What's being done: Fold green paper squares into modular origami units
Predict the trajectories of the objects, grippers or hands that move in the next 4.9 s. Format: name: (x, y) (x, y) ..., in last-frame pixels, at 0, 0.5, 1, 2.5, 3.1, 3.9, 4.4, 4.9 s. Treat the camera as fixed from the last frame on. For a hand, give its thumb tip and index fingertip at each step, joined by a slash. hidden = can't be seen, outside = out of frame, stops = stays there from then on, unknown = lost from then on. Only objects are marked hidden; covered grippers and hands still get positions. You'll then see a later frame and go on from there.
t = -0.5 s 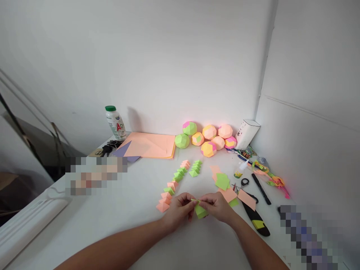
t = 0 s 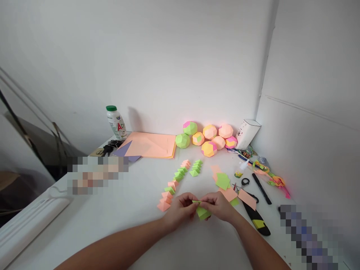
green origami paper square: (202, 211) (201, 212) (200, 211) (197, 205) (197, 203) (199, 209) stops
left hand: (199, 201)/(195, 203) (197, 201)/(193, 206) (199, 203)/(194, 207) (197, 198)/(191, 197) (196, 203)/(197, 193) (198, 204)/(200, 211) (200, 205)/(198, 215) (200, 206)/(197, 216)
right hand: (200, 203)/(198, 208) (199, 205)/(198, 209) (199, 206)/(201, 207) (200, 200)/(198, 194) (200, 201)/(202, 205) (202, 202)/(203, 202) (202, 204)/(203, 203) (202, 204)/(205, 206)

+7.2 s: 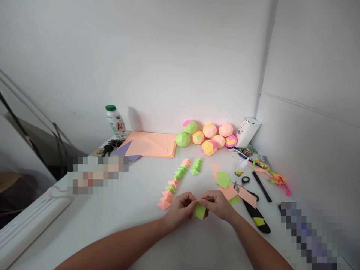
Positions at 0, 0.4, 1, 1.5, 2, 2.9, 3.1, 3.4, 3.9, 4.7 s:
green origami paper square: (200, 211) (199, 209) (199, 210) (199, 205) (201, 201) (197, 195) (198, 196) (198, 200) stops
left hand: (198, 200)/(194, 206) (196, 198)/(191, 204) (199, 204)/(194, 208) (196, 195)/(196, 201) (197, 195)/(201, 196) (197, 196)/(195, 187) (199, 199)/(195, 193) (197, 199)/(192, 195) (199, 205)/(200, 197) (198, 202)/(199, 194)
right hand: (200, 201)/(199, 205) (201, 201)/(200, 205) (204, 204)/(204, 207) (202, 198)/(201, 200) (205, 193)/(202, 192) (202, 197)/(199, 191) (203, 196)/(203, 199) (200, 202)/(202, 202) (200, 200)/(203, 203) (201, 201)/(208, 204)

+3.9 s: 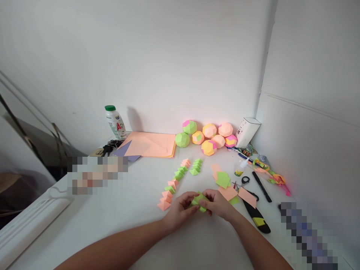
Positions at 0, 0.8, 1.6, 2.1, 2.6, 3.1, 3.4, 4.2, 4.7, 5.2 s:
left hand: (199, 206)/(199, 197) (197, 202)/(199, 194) (199, 202)/(200, 208) (199, 202)/(201, 207) (198, 201)/(203, 206) (199, 200)/(195, 206) (200, 201)/(192, 210) (199, 200)/(195, 209) (196, 198)/(194, 207) (197, 198)/(191, 208)
right hand: (200, 200)/(203, 203) (200, 201)/(208, 204) (201, 198)/(202, 195) (202, 199)/(204, 200) (203, 197)/(204, 199) (206, 189)/(206, 194) (202, 196)/(200, 188) (200, 201)/(201, 204) stops

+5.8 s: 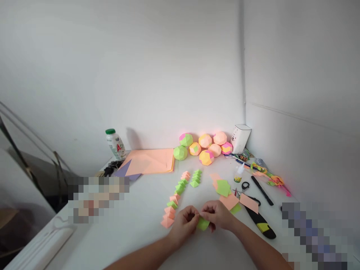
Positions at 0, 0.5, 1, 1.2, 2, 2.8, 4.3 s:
green origami paper square: (203, 224) (199, 215) (200, 212) (199, 217) (199, 218) (205, 209) (201, 216)
left hand: (201, 212)/(196, 219) (198, 207)/(193, 212) (198, 206)/(194, 211) (198, 207)/(196, 214) stops
right hand: (200, 213)/(203, 218) (205, 206)/(206, 210) (203, 205)/(203, 208) (201, 208)/(202, 210) (201, 205)/(202, 213) (209, 202)/(211, 206) (202, 207)/(204, 209)

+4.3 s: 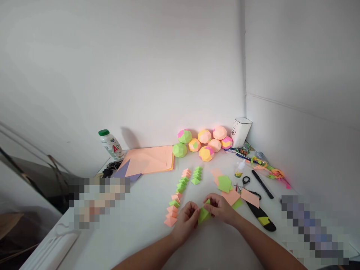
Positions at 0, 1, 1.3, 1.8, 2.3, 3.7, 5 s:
left hand: (201, 207)/(197, 214) (202, 212)/(200, 214) (201, 210)/(199, 208) (202, 214)/(205, 203) (204, 213)/(211, 211) (205, 214)/(208, 222) (203, 208)/(199, 214)

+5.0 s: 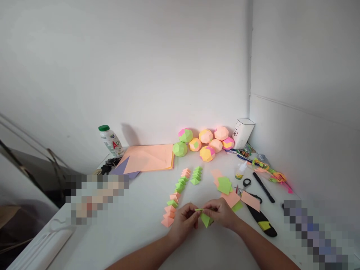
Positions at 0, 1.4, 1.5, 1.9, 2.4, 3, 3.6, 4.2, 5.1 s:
green origami paper square: (205, 218) (201, 222) (201, 222) (202, 218) (203, 215) (201, 209) stops
left hand: (201, 210)/(198, 216) (202, 213)/(198, 218) (202, 213)/(198, 219) (200, 211)/(196, 216) (195, 204)/(194, 212) (193, 201)/(194, 206) (197, 207)/(194, 202) (197, 209)/(195, 204) (198, 209)/(198, 205)
right hand: (203, 210)/(201, 213) (203, 215)/(204, 217) (204, 216)/(206, 217) (208, 208)/(209, 209) (205, 209)/(205, 209) (208, 206)/(203, 204) (206, 205)/(204, 201) (206, 206)/(206, 202) (203, 209)/(201, 202)

